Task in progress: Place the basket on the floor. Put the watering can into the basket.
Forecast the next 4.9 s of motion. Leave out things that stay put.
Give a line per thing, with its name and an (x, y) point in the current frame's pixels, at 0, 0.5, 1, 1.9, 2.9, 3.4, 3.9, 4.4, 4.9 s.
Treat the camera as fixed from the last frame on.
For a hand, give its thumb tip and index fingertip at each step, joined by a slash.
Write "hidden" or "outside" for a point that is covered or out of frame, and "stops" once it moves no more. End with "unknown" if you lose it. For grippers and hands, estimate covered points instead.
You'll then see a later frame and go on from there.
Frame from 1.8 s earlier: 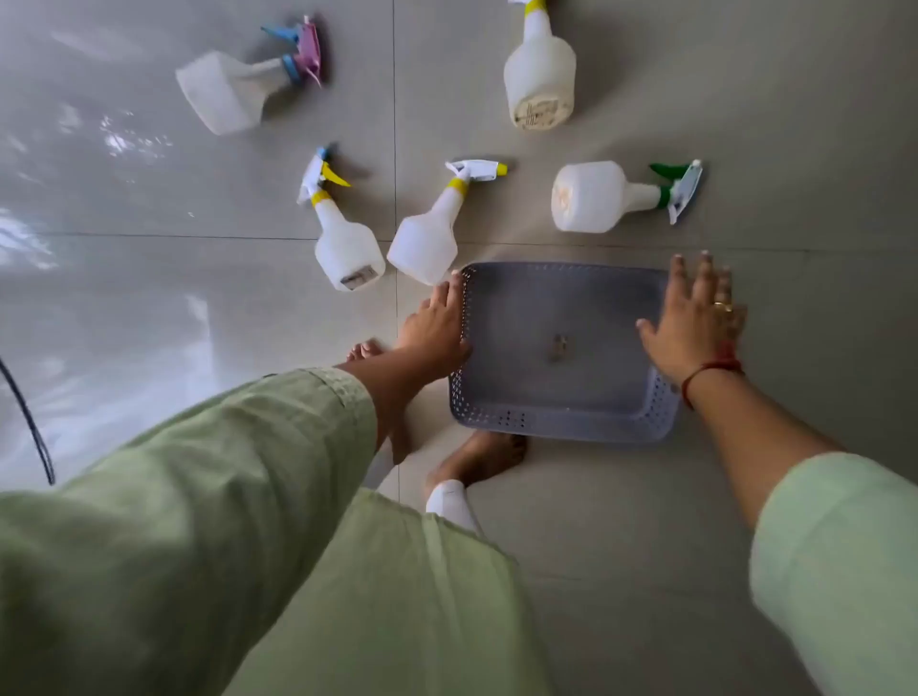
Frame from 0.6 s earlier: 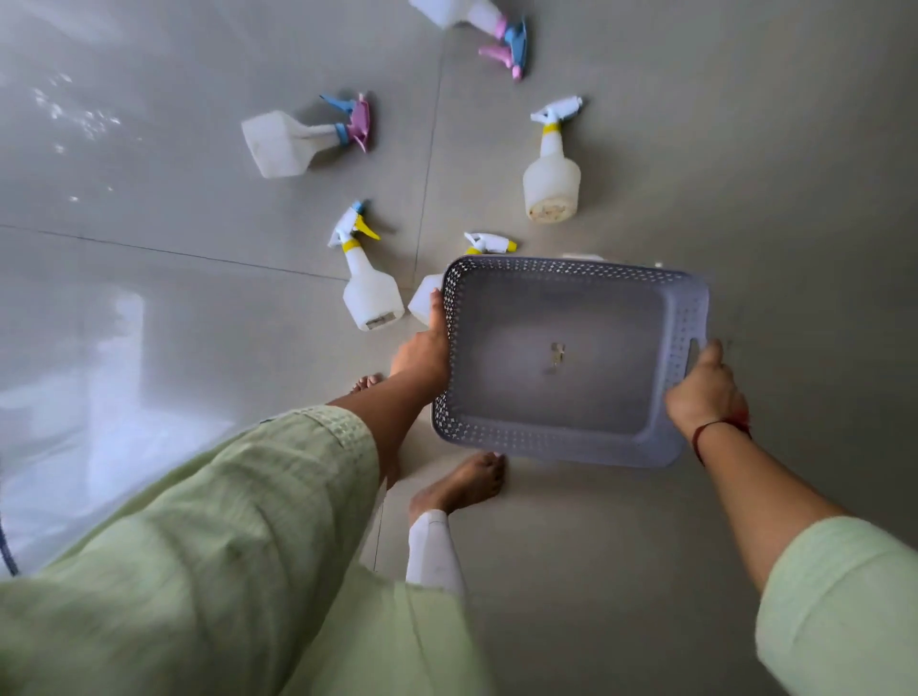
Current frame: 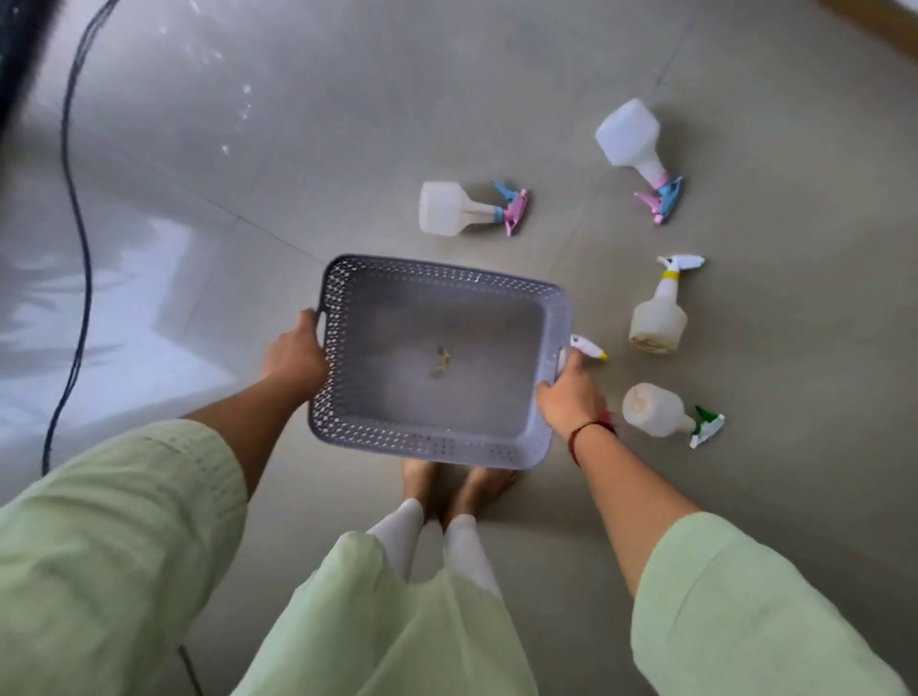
gray perforated plastic basket: (440, 362) (351, 280) (359, 278) stops
spray bottle with yellow trigger and blue nozzle: (472, 338) (472, 338) (472, 338) (472, 338) (510, 322) (387, 264) (306, 295) (314, 305) (314, 304)
left hand: (315, 350)/(308, 313) (247, 261)/(241, 237) (273, 267)/(260, 246) (473, 325)/(487, 296) (515, 321)/(502, 308) (402, 260)/(375, 250) (325, 296)/(294, 289) (327, 330)/(298, 309) (428, 357)/(418, 341)
right hand: (547, 381)/(571, 349) (434, 321)/(453, 295) (431, 308)/(448, 289) (519, 330)/(545, 321) (525, 324)/(524, 320) (407, 285)/(398, 260) (327, 322)/(321, 290) (339, 318)/(323, 282) (481, 324)/(501, 291)

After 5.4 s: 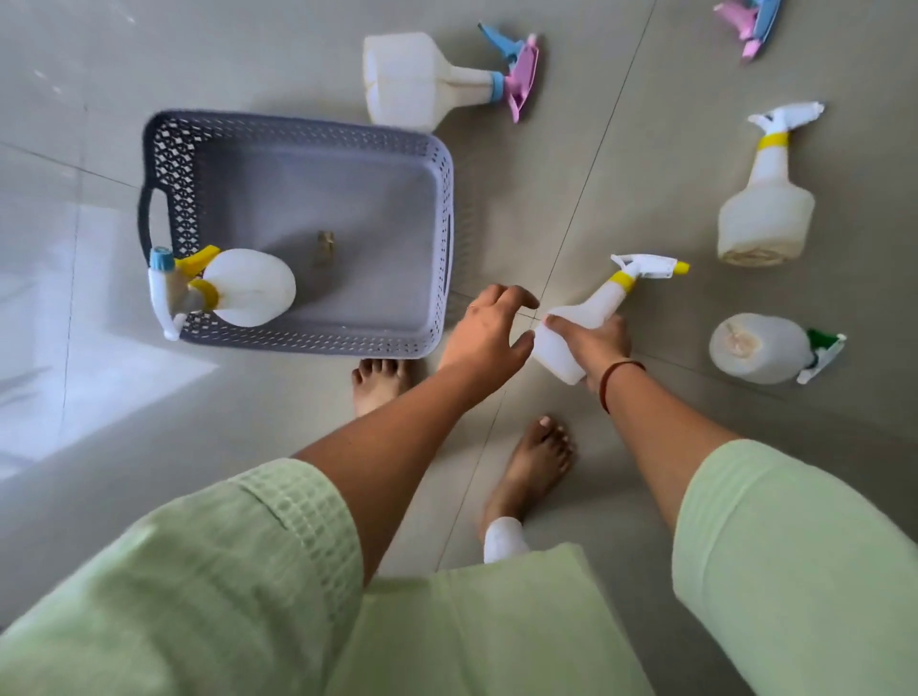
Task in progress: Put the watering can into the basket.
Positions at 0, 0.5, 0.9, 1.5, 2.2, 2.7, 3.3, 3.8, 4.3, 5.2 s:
spray bottle with yellow trigger and blue nozzle: (232, 288) (232, 288) (232, 288) (232, 288) (230, 285) (205, 266) (203, 278) stops
spray bottle with yellow collar and yellow nozzle: (588, 320) (574, 212) (355, 165) (241, 131) (208, 164) (208, 171) stops
spray bottle with green trigger: (772, 349) (772, 349) (772, 349) (772, 349) (772, 349) (772, 349) (772, 349) (772, 349) (772, 349) (833, 323)
left hand: (528, 331)/(531, 302) (535, 229)/(508, 201) (343, 171)/(319, 166) (221, 153)/(188, 138) (180, 309)/(151, 286) (156, 288)/(139, 272) (176, 290)/(117, 220) (521, 336)/(535, 264) (642, 373)/(667, 319) (745, 308)/(720, 274)
right hand: (543, 313)/(584, 317) (512, 257)/(584, 210) (350, 249)/(343, 146) (42, 9)/(93, 65) (135, 132)/(152, 114) (105, 131)/(142, 130) (194, 131)/(238, 124) (645, 236)/(674, 223) (758, 371)/(797, 369) (817, 308)/(859, 330)

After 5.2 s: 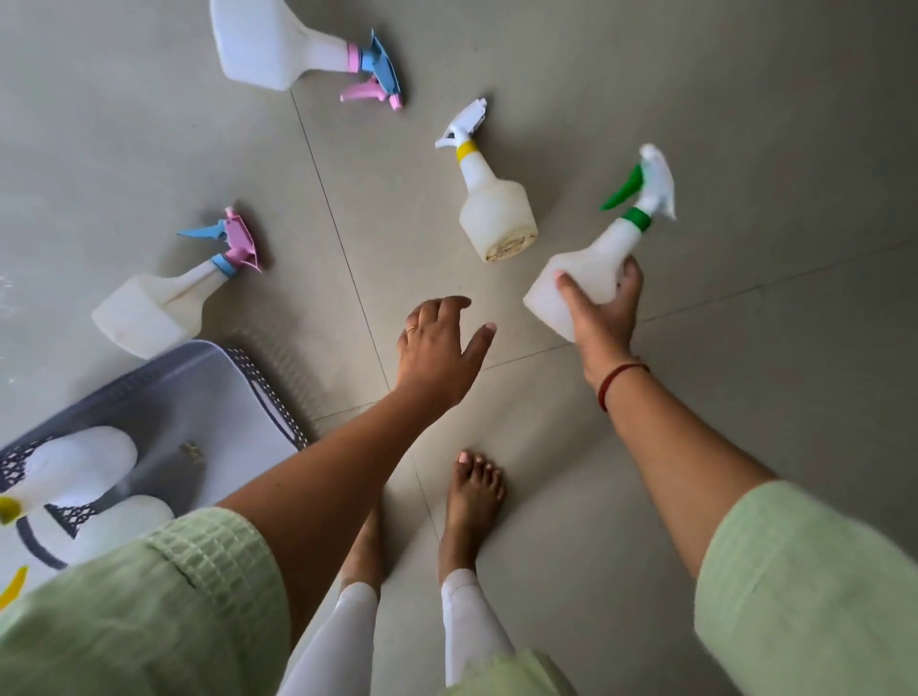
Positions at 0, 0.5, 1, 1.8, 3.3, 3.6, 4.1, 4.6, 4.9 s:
spray bottle with green trigger: (595, 265) (343, 249) (316, 258) (190, 442) (187, 503) (48, 587) (108, 532) (154, 522) (164, 535)
spray bottle with yellow collar and white nozzle: (492, 201) (492, 201) (485, 202) (139, 372) (72, 466) (72, 466) (94, 463) (89, 459) (96, 463)
left hand: (489, 323)/(466, 299) (321, 209)/(319, 232) (326, 286)/(315, 282) (205, 452)/(176, 436) (213, 535)/(162, 509) (41, 630)/(130, 584) (117, 549)/(91, 538) (120, 569)/(106, 542) (122, 584)/(88, 563)
right hand: (557, 275)/(618, 259) (333, 318)/(373, 207) (451, 188)/(480, 162) (130, 372)/(131, 316) (150, 436)/(104, 400) (19, 458)/(42, 435) (53, 476)/(74, 440) (34, 492)/(61, 457) (38, 501)/(57, 469)

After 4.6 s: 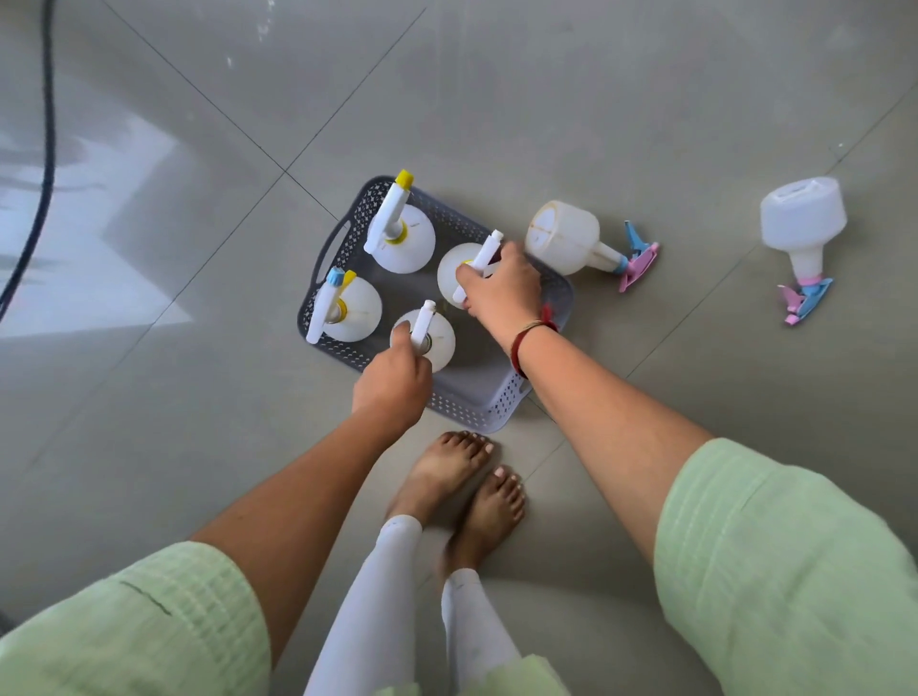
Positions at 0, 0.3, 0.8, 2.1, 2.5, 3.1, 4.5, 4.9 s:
spray bottle with green trigger: (423, 339) (406, 349) stops
spray bottle with pink head and blue trigger: (579, 243) (579, 243) (579, 243) (579, 243) (579, 245) (621, 247) (513, 387) (469, 396)
spray bottle with blue head and pink trigger: (803, 234) (803, 234) (803, 234) (803, 234) (797, 234) (792, 235) (598, 334) (538, 343)
left hand: (414, 355)/(410, 323) (399, 362)/(385, 319) (481, 432)/(468, 394) (668, 302)/(668, 253) (619, 273)/(620, 249) (655, 269)/(650, 246) (505, 430)/(523, 399) (462, 418)/(476, 393)
right hand: (462, 267)/(482, 263) (453, 271)/(474, 266) (478, 268)/(514, 270) (888, 305)/(862, 278) (809, 309)/(794, 278) (768, 316)/(758, 286) (604, 338)/(622, 304) (535, 341)/(548, 310)

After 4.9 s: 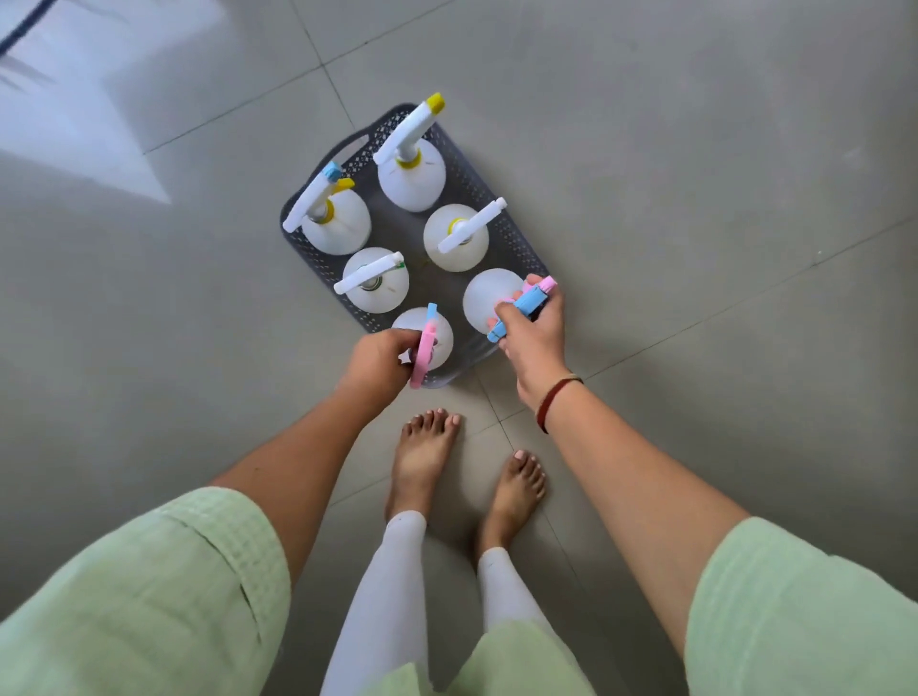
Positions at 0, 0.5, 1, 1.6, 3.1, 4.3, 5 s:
left hand: (407, 359)/(429, 341) (395, 349)/(411, 316) (428, 333)/(418, 326) (439, 346)/(405, 328) (443, 284)/(472, 203) (315, 232)/(299, 175) (325, 234)/(318, 176)
right hand: (500, 307)/(522, 284) (480, 289)/(518, 278) (501, 288)/(505, 294) (505, 280)/(500, 320) (562, 359)/(578, 386) (360, 249)/(362, 317) (376, 235)/(395, 290)

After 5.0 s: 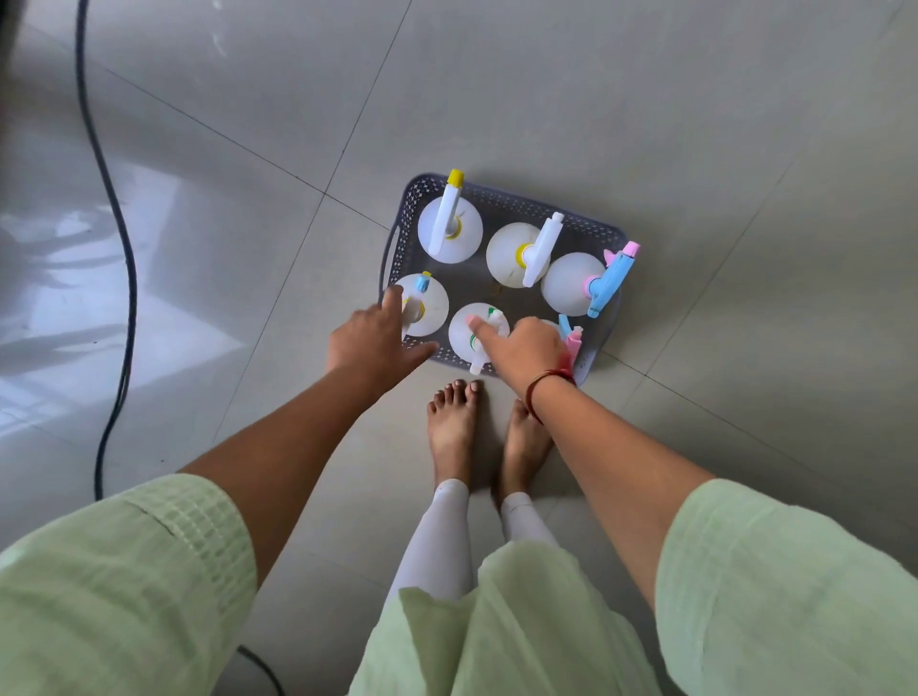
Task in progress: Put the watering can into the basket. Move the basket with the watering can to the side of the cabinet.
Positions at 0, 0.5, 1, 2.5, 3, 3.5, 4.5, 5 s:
gray perforated plastic basket: (503, 281) (503, 281) (503, 281) (503, 281) (497, 287) (511, 303) hidden hidden
spray bottle with yellow trigger and blue nozzle: (417, 306) (421, 307) (421, 307) (421, 307) (414, 309) (425, 324) hidden hidden
spray bottle with yellow collar and yellow nozzle: (449, 227) (455, 228) (462, 226) (462, 226) (447, 233) (459, 243) hidden hidden
spray bottle with green trigger: (479, 334) (482, 335) (482, 335) (482, 335) (478, 337) (493, 356) hidden hidden
spray bottle with yellow collar and white nozzle: (522, 254) (520, 254) (526, 253) (526, 253) (516, 259) (535, 271) hidden hidden
spray bottle with pink head and blue trigger: (549, 343) (549, 343) (549, 343) (549, 343) (541, 353) (563, 374) hidden hidden
spray bottle with blue head and pink trigger: (582, 284) (582, 284) (587, 282) (586, 282) (579, 288) (600, 307) hidden hidden
left hand: (433, 338)/(397, 297) (444, 223)/(428, 211) (485, 264)/(469, 195) (390, 186)/(368, 154) (394, 258)/(386, 247) (398, 268)/(398, 258) unknown
right hand: (473, 314)/(507, 340) (533, 251)/(541, 257) (583, 278)/(588, 332) (656, 294)/(664, 288) (588, 321)/(589, 321) (615, 335)/(613, 340) unknown

